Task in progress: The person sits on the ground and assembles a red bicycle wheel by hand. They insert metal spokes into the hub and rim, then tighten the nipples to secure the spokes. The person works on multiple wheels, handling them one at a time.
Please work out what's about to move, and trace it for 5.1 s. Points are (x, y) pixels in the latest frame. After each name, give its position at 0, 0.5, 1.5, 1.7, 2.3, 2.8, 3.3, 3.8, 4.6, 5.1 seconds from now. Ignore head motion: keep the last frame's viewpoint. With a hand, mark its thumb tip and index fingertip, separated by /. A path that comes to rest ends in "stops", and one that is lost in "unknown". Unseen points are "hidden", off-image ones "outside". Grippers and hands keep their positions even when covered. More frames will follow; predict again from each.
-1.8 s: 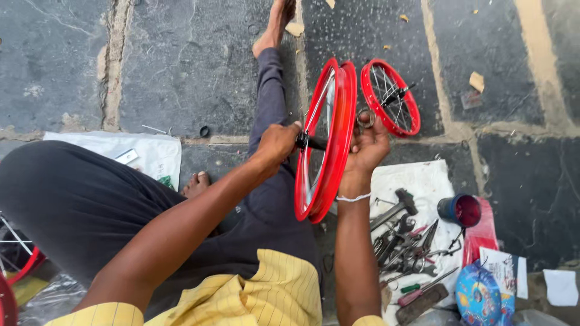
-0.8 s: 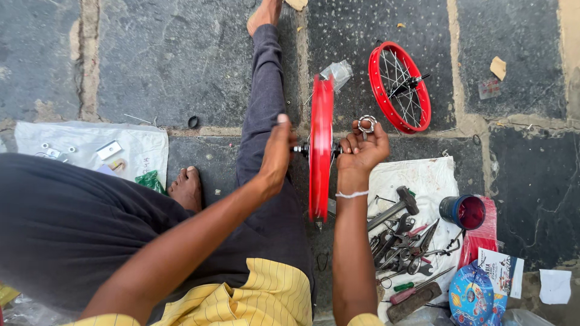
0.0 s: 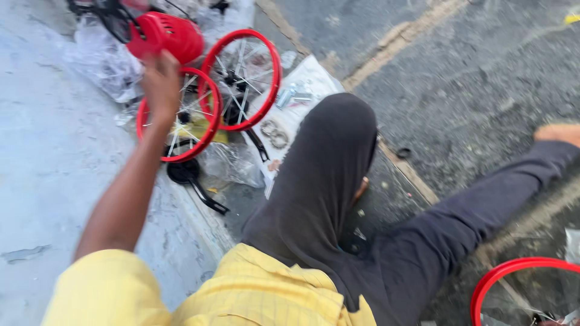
red spoked bicycle wheel: (535, 303) (553, 282) stops
red spoked bicycle wheel: (179, 115) (161, 125) (538, 275) (558, 308) (565, 313) outside (531, 280) (539, 275) (511, 254) (511, 251)
round metal spoke key: hidden hidden outside outside outside outside outside (521, 290) (504, 264) (508, 258)
left hand: (164, 48)/(167, 62) (161, 108)/(163, 108) (526, 263)/(524, 250) (548, 279)/(532, 285) (446, 300)/(454, 276) (437, 323)/(463, 303) (454, 254)/(477, 234) (489, 259)/(504, 232) (495, 237)/(501, 213) (492, 233)/(497, 215)
right hand: (535, 174)/(526, 176) (551, 170)/(542, 170) outside outside outside outside outside (492, 285)/(530, 299) (491, 262)/(528, 271) (507, 267)/(517, 256)

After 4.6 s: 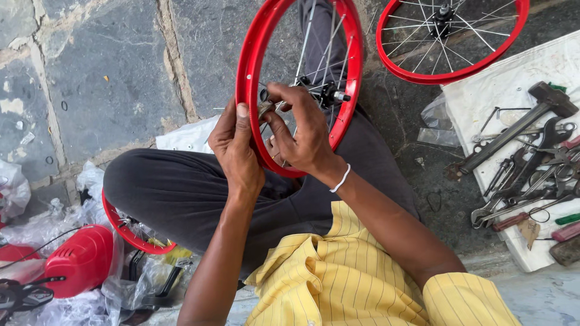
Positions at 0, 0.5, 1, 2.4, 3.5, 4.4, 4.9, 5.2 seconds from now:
red spoked bicycle wheel: (304, 83) (299, 83) (298, 84) (300, 80) (314, 80) (313, 81) (309, 77) (315, 79)
round metal spoke key: (266, 109) (263, 103) (260, 109) (265, 97) (269, 102) (276, 101) (270, 95) (279, 98)
left hand: (240, 107)/(243, 88) (237, 108)/(244, 92) (232, 105)/(246, 98) (234, 92)/(248, 107) (249, 85)/(262, 87) (253, 93)/(263, 89) (246, 81)/(260, 88) (255, 90)/(265, 85)
right hand: (267, 115)/(271, 95) (269, 107)/(267, 95) (264, 124)/(261, 97) (266, 111)/(262, 88) (269, 112)/(271, 94) (275, 100)/(278, 78) (272, 104)/(275, 91) (276, 98)/(280, 77)

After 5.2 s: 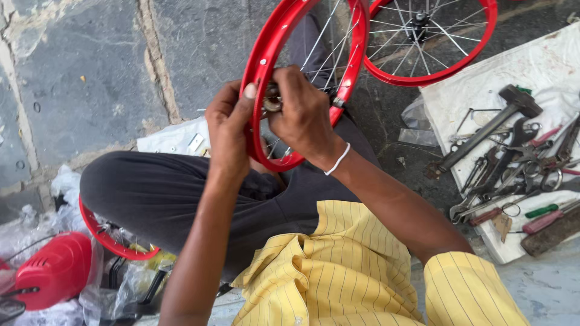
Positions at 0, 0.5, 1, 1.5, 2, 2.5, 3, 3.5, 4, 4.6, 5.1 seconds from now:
red spoked bicycle wheel: (307, 80) (304, 80) (300, 80) (306, 81) (297, 80) (292, 87) (299, 86) (299, 87) stops
round metal spoke key: (272, 98) (273, 98) (265, 91) (270, 97) (276, 95) (250, 113) (264, 114) (260, 114) (255, 110) (257, 115) (260, 117)
left hand: (248, 89)/(257, 85) (250, 84)/(260, 91) (243, 88)/(255, 86) (245, 92)/(258, 88) (241, 61)/(243, 51) (224, 112)/(228, 101) (235, 102)/(247, 108) (234, 108)/(245, 114) (229, 107)/(244, 112) (232, 110)/(235, 111) (235, 111)/(242, 115)
right hand: (269, 98)/(272, 77) (270, 93)/(270, 77) (270, 111)/(275, 95) (265, 104)/(270, 88) (270, 106)/(276, 92) (251, 119)/(245, 94) (255, 122)/(258, 92) (256, 119)/(259, 92) (260, 135)/(258, 100) (254, 122)/(258, 107) (251, 122)/(254, 97)

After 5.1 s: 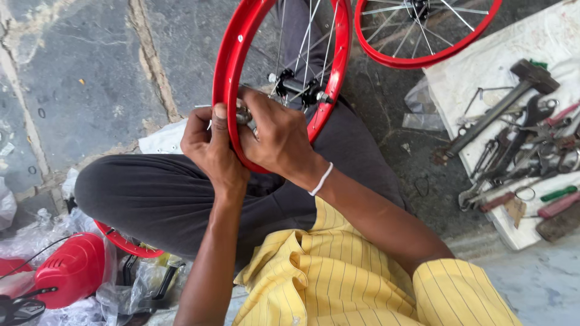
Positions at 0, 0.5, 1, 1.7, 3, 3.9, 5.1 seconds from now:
red spoked bicycle wheel: (285, 80) (293, 80) (278, 91) (271, 77) (278, 75) (264, 76) (275, 82)
round metal spoke key: (242, 112) (253, 115) (253, 124) (239, 123) (248, 120) (233, 91) (224, 99)
left hand: (216, 107)/(225, 110) (230, 109)/(238, 112) (228, 87)/(240, 84) (218, 118)/(220, 101) (216, 111)/(228, 116) (190, 80)/(192, 61) (195, 93)/(211, 93)
right hand: (233, 118)/(234, 91) (244, 124)/(240, 93) (256, 134)/(255, 117) (247, 130)/(243, 123) (248, 126)/(247, 96) (232, 109)/(236, 83) (222, 106)/(212, 73)

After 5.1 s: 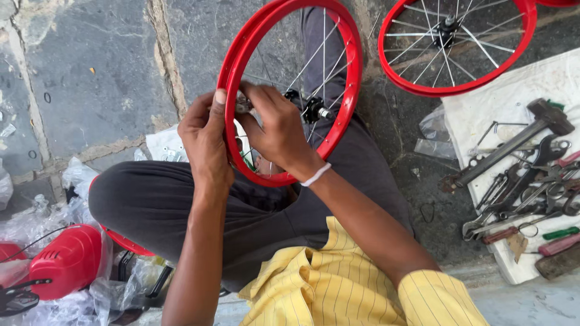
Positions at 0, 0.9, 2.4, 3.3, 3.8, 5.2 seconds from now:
round metal spoke key: (243, 104) (241, 97) (281, 109) (252, 110) stops
left hand: (216, 96)/(231, 98) (221, 88)/(233, 88) (231, 83)/(246, 109) (223, 108)/(232, 112) (223, 100)/(239, 106) (226, 101)/(232, 98)
right hand: (240, 110)/(235, 78) (242, 116)/(241, 87) (271, 117)/(284, 96) (253, 117)/(253, 100) (245, 126)/(242, 112) (258, 118)/(256, 100)

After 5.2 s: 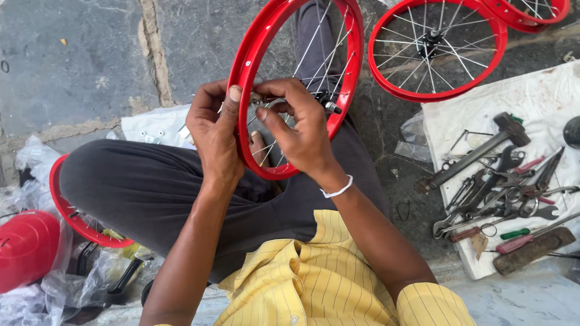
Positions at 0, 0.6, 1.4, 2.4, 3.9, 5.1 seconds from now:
round metal spoke key: (258, 99) (261, 101) (259, 103) (283, 104) (253, 97) (259, 108)
left hand: (233, 91)/(237, 89) (239, 93)/(244, 93) (235, 93)/(247, 100) (242, 78)/(253, 72) (221, 92)/(233, 93) (231, 100)/(240, 104)
right hand: (265, 111)/(264, 93) (270, 104)/(266, 90) (268, 115)/(265, 103) (277, 116)/(284, 106) (252, 126)/(259, 84) (252, 115)/(258, 87)

